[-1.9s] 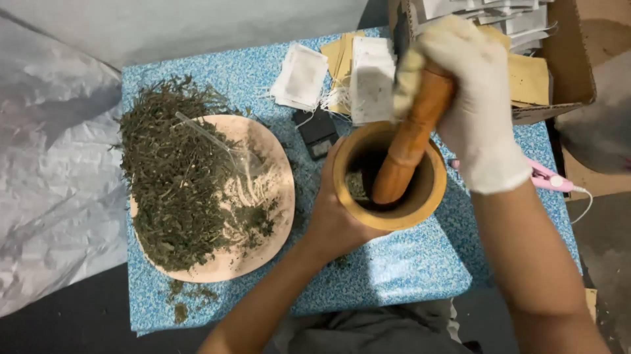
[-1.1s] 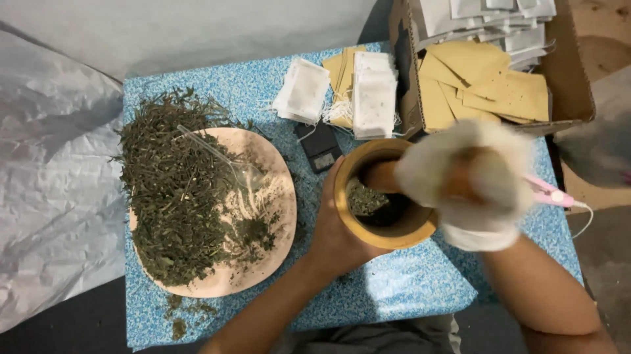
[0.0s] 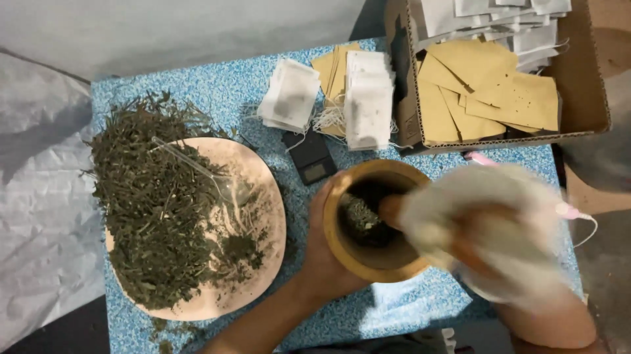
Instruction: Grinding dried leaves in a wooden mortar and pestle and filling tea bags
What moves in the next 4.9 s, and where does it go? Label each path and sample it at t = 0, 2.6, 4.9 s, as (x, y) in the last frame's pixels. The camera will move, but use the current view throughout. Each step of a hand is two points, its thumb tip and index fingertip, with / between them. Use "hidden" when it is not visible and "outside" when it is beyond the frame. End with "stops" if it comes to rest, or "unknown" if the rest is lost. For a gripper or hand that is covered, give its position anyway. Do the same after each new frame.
wooden pestle: (454, 231) (411, 239) (423, 238)
right hand: (473, 230)/(471, 229) (490, 198)/(438, 184) (433, 198)/(434, 223)

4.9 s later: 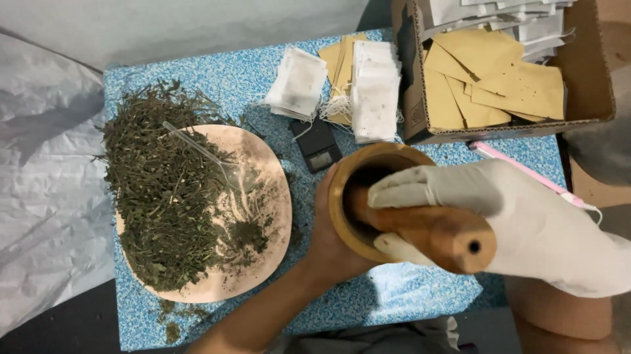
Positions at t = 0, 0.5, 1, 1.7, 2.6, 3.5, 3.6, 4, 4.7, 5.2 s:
wooden pestle: (426, 227) (425, 207) (425, 233) (442, 200) (425, 222) (427, 206) (434, 205) (424, 223) (442, 225) (440, 192)
left hand: (402, 247)/(342, 166) (414, 249)/(353, 160) (412, 247)/(363, 161) (412, 240)/(350, 161) (408, 241)/(351, 162) (409, 243)/(345, 163) (409, 242)/(347, 164) (405, 240)/(357, 161) (411, 243)/(363, 161) (407, 238)/(348, 160)
right hand: (437, 187)/(438, 212) (395, 236)/(398, 197) (419, 250)/(393, 199) (401, 227)/(401, 178) (406, 262)/(393, 206) (386, 214)/(387, 198) (394, 213)/(395, 193) (384, 219)/(384, 205) (405, 233)/(399, 200) (397, 192)/(402, 193)

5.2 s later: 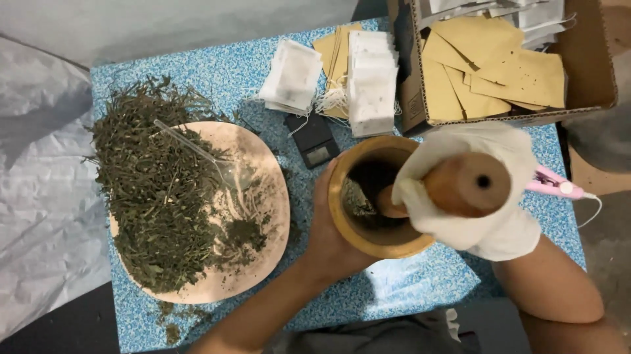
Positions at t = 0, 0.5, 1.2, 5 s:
wooden pestle: (446, 189) (430, 211) (445, 213) (439, 213)
left hand: (409, 235)/(349, 155) (411, 240)/(353, 158) (413, 242)/(360, 153) (409, 238)/(345, 187)
right hand: (400, 188)/(405, 190) (384, 217)/(391, 198) (420, 231)/(412, 177) (468, 141)/(493, 197)

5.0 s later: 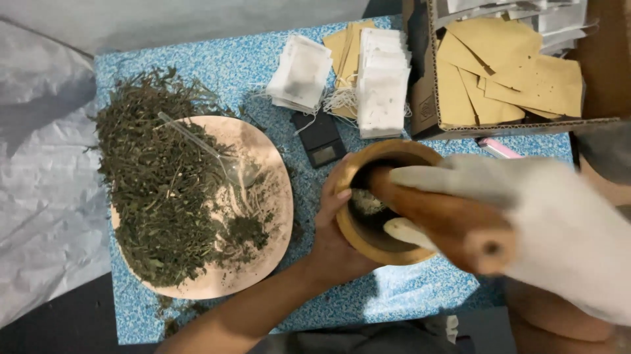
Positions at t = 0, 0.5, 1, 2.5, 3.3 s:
wooden pestle: (444, 217) (487, 236) (461, 226) (441, 216) (454, 200)
right hand: (477, 144)/(501, 203) (467, 214)/(441, 184) (509, 198)/(438, 210) (431, 216)/(428, 198) (442, 235)/(459, 166)

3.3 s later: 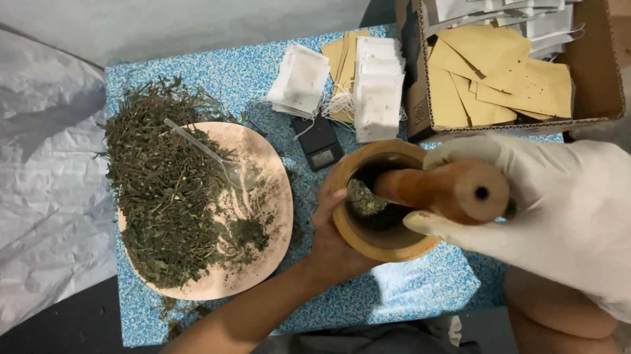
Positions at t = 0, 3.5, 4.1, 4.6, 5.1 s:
wooden pestle: (444, 191) (423, 218) (428, 234) (424, 225) (417, 215)
right hand: (434, 225)/(448, 158) (504, 205)/(434, 206) (498, 241)/(429, 223) (534, 170)/(437, 220) (499, 214)/(456, 217)

